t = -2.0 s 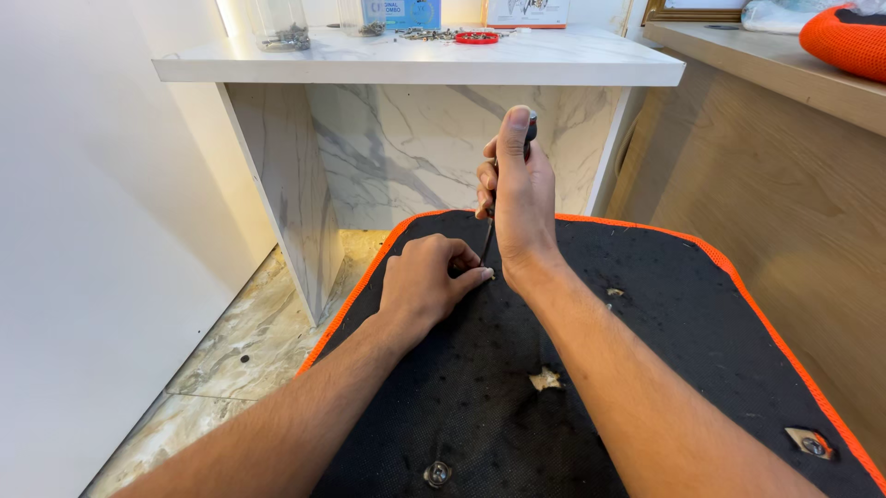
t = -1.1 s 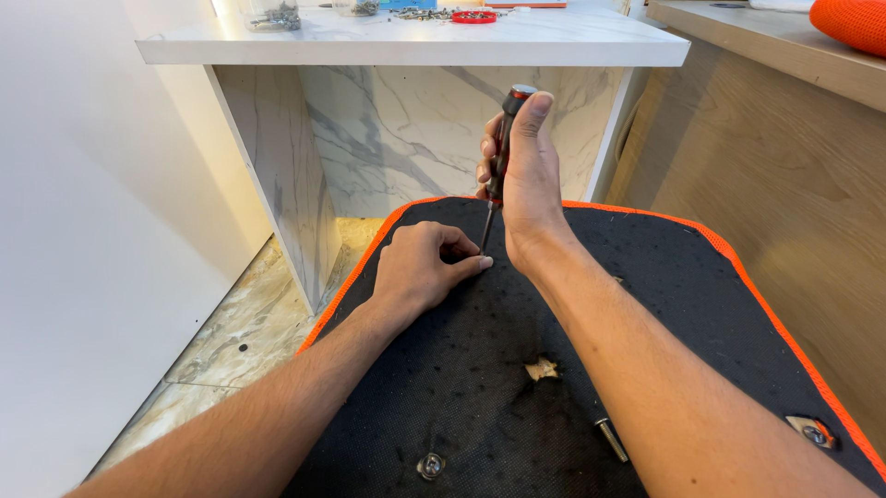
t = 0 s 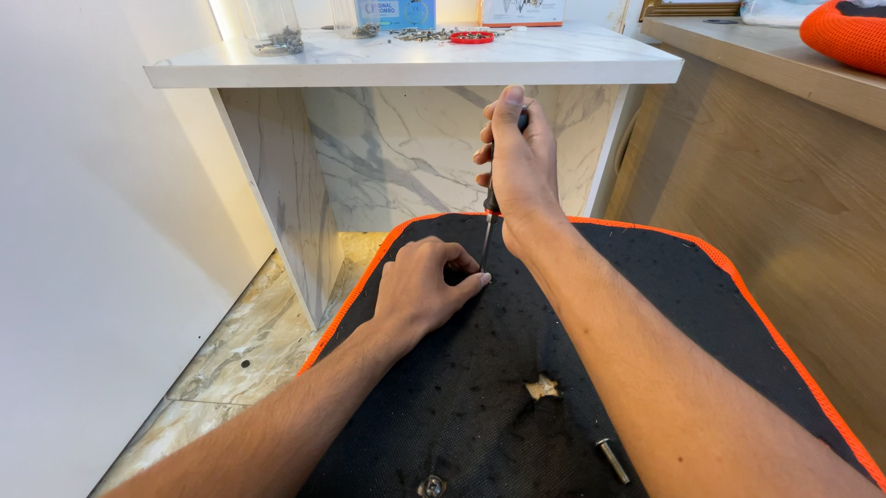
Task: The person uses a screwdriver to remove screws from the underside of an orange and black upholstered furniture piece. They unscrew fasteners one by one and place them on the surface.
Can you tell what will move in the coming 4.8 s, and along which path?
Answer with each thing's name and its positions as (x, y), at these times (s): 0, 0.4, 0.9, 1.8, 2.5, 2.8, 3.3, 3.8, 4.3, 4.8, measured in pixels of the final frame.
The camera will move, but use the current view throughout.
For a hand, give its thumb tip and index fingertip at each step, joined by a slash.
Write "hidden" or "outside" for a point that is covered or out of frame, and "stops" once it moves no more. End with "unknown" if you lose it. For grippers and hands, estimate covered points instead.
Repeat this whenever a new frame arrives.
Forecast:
left hand: (483, 283)/(468, 277) (481, 293)/(451, 252) (482, 294)/(453, 254) (482, 294)/(454, 254) (481, 294)/(455, 254) (481, 296)/(454, 255) (480, 295)/(476, 267) (478, 292)/(476, 267) (480, 299)/(477, 271) (476, 293)/(470, 263)
right hand: (517, 81)/(488, 120) (533, 84)/(485, 117) (543, 98)/(486, 132) (550, 117)/(497, 153) (532, 126)/(512, 156) (557, 124)/(501, 160) (510, 141)/(493, 156) (557, 134)/(492, 154) (528, 138)/(496, 159) (553, 132)/(487, 153)

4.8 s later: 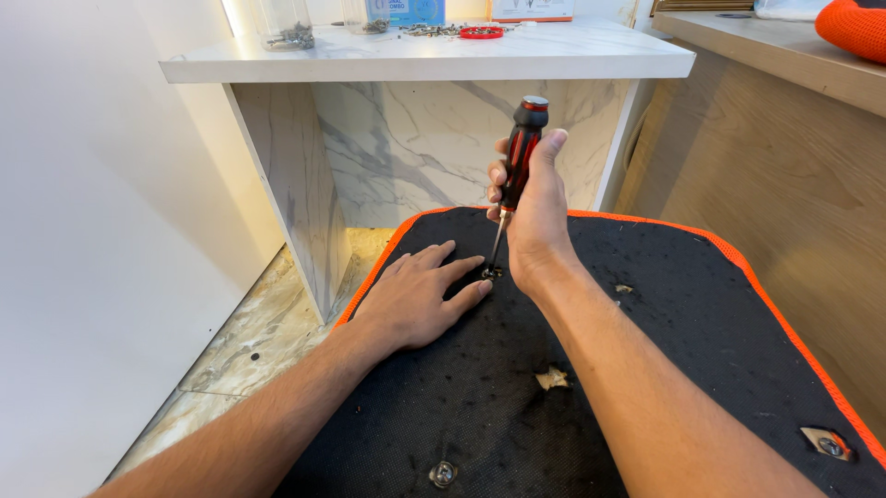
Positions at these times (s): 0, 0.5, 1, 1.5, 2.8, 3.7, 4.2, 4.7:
left hand: (484, 289)/(477, 260) (481, 284)/(446, 237) (479, 284)/(446, 242) (478, 283)/(451, 248) stops
right hand: (561, 128)/(495, 149) (550, 125)/(496, 162) (555, 119)/(496, 174) (550, 120)/(486, 150) (541, 123)/(485, 147) (523, 130)/(495, 153) (546, 119)/(486, 151) (521, 127)/(489, 159)

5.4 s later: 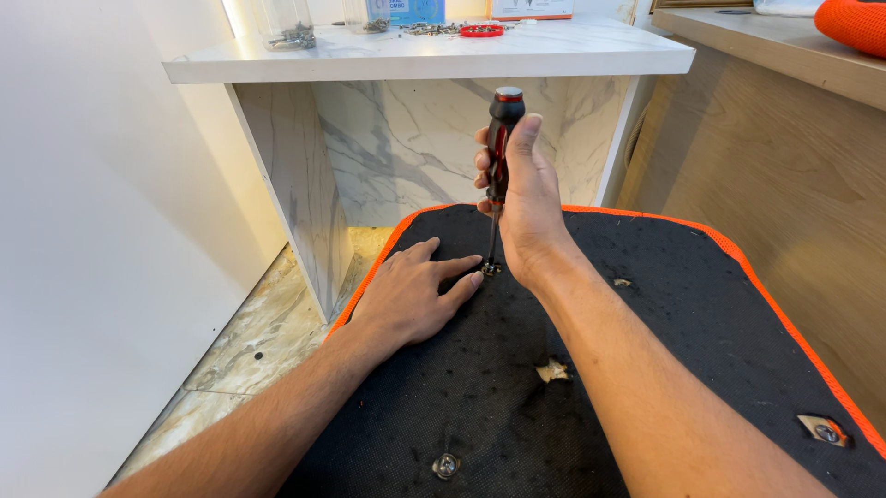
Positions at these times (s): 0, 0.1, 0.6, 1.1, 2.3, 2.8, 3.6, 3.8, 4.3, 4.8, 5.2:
right hand: (540, 112)/(481, 145) (547, 111)/(482, 143) (533, 117)/(498, 144) (569, 115)/(500, 140) (560, 117)/(495, 148) (539, 118)/(502, 145) (558, 111)/(491, 150) (543, 119)/(492, 148) (565, 110)/(499, 147) (546, 112)/(493, 136) (557, 109)/(494, 139)

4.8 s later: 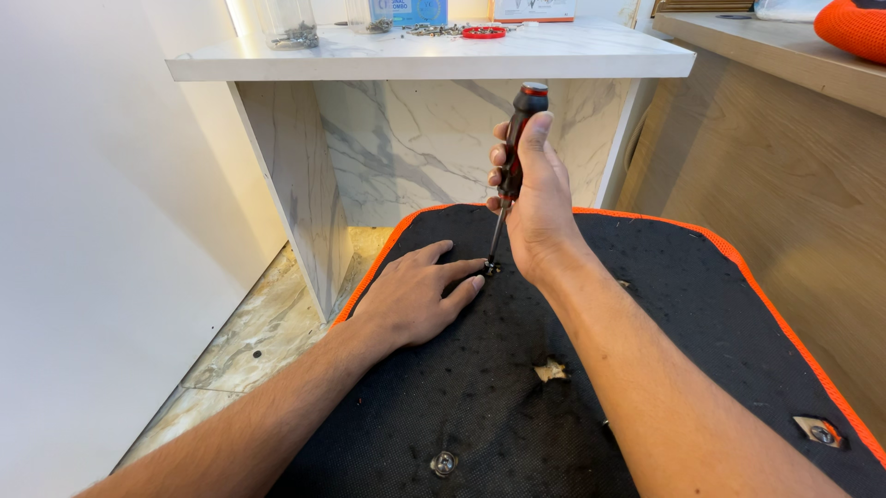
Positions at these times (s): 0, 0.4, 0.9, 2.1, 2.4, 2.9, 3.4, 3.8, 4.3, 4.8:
left hand: (476, 283)/(480, 263) (477, 284)/(479, 263) (476, 285)/(479, 263) (477, 284)/(477, 256) (477, 284)/(479, 257) (476, 284)/(477, 257) (477, 283)/(477, 259) (478, 282)/(460, 251) (478, 282)/(466, 254) (476, 284)/(476, 262)
right hand: (551, 115)/(497, 138) (561, 111)/(498, 141) (537, 115)/(504, 145) (556, 112)/(496, 154) (548, 110)/(490, 160) (547, 117)/(482, 153) (538, 114)/(493, 144) (534, 119)/(500, 147) (546, 111)/(484, 142) (541, 110)/(479, 143)

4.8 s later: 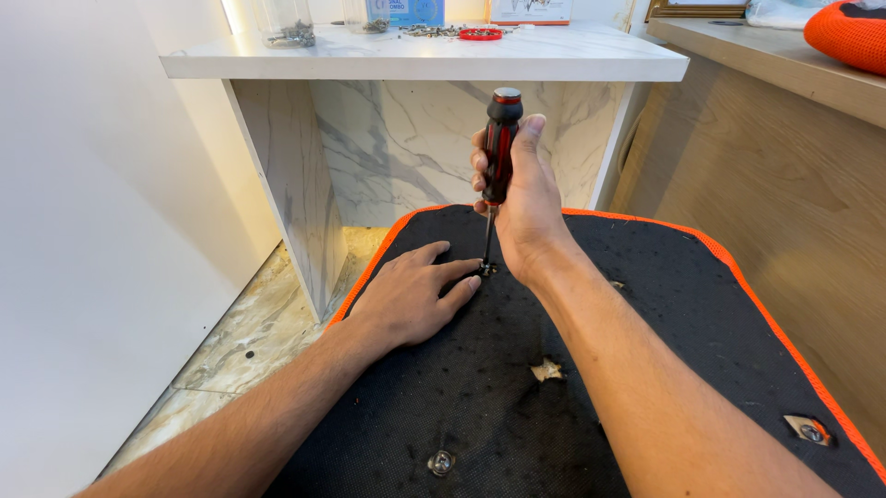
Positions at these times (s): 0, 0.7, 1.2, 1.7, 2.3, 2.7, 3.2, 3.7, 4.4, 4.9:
left hand: (474, 284)/(474, 263) (473, 285)/(474, 263) (474, 284)/(474, 261) (474, 284)/(474, 256) (473, 284)/(471, 259) (474, 283)/(455, 254) (474, 283)/(458, 255) (471, 283)/(472, 258) (485, 276)/(479, 257) (491, 272)/(480, 266)
right hand: (541, 112)/(479, 145) (553, 112)/(487, 140) (550, 115)/(483, 150) (532, 112)/(492, 150) (544, 104)/(495, 155) (550, 104)/(489, 145) (518, 96)/(484, 150) (549, 97)/(486, 141) (554, 79)/(485, 133) (515, 87)/(484, 134)

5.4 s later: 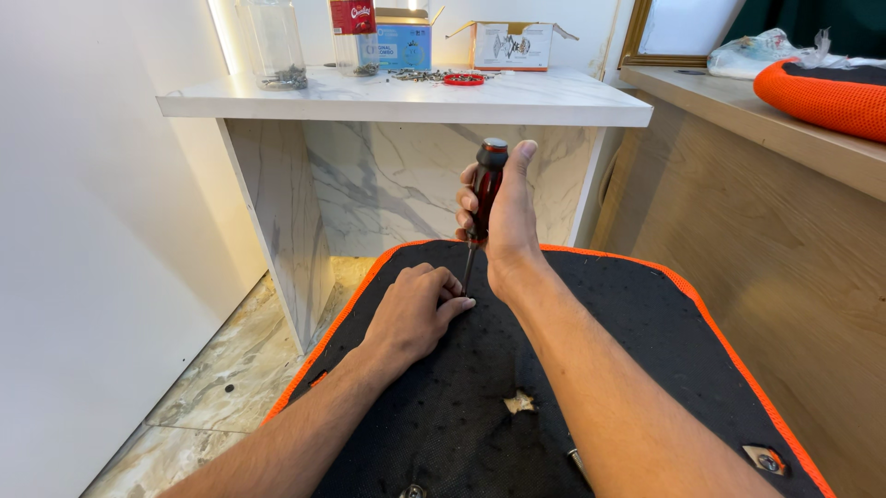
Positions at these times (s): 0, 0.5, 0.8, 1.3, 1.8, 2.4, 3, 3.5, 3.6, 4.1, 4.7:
red and black screwdriver: (480, 216) (474, 202) (553, 205) (629, 310) (721, 345) (768, 419) (843, 460) (828, 481) (827, 482) (814, 481) (854, 466)
dark metal screw: (461, 292) (460, 292) (472, 286) (465, 352) (454, 462) stops
orange and black seat cushion: (526, 398) (526, 398) (526, 398) (526, 398) (526, 398) (526, 398) (526, 398) (526, 398) (526, 398) (493, 383) (526, 407)
left hand: (470, 304)/(454, 300) (468, 292)/(451, 290) (470, 282)/(463, 280) (472, 325)/(463, 300) (463, 343)/(437, 289) outside outside outside/(649, 486) outside/(567, 421) (366, 440)/(282, 358) outside/(316, 399)
right hand: (535, 136)/(470, 182) (461, 158)/(460, 180) (575, 153)/(557, 172) (642, 254)/(635, 287) (748, 315)/(731, 337) (816, 337)/(756, 346) outside/(851, 354) outside/(837, 400) (883, 388)/(833, 406) (869, 390)/(812, 402) outside/(847, 374)

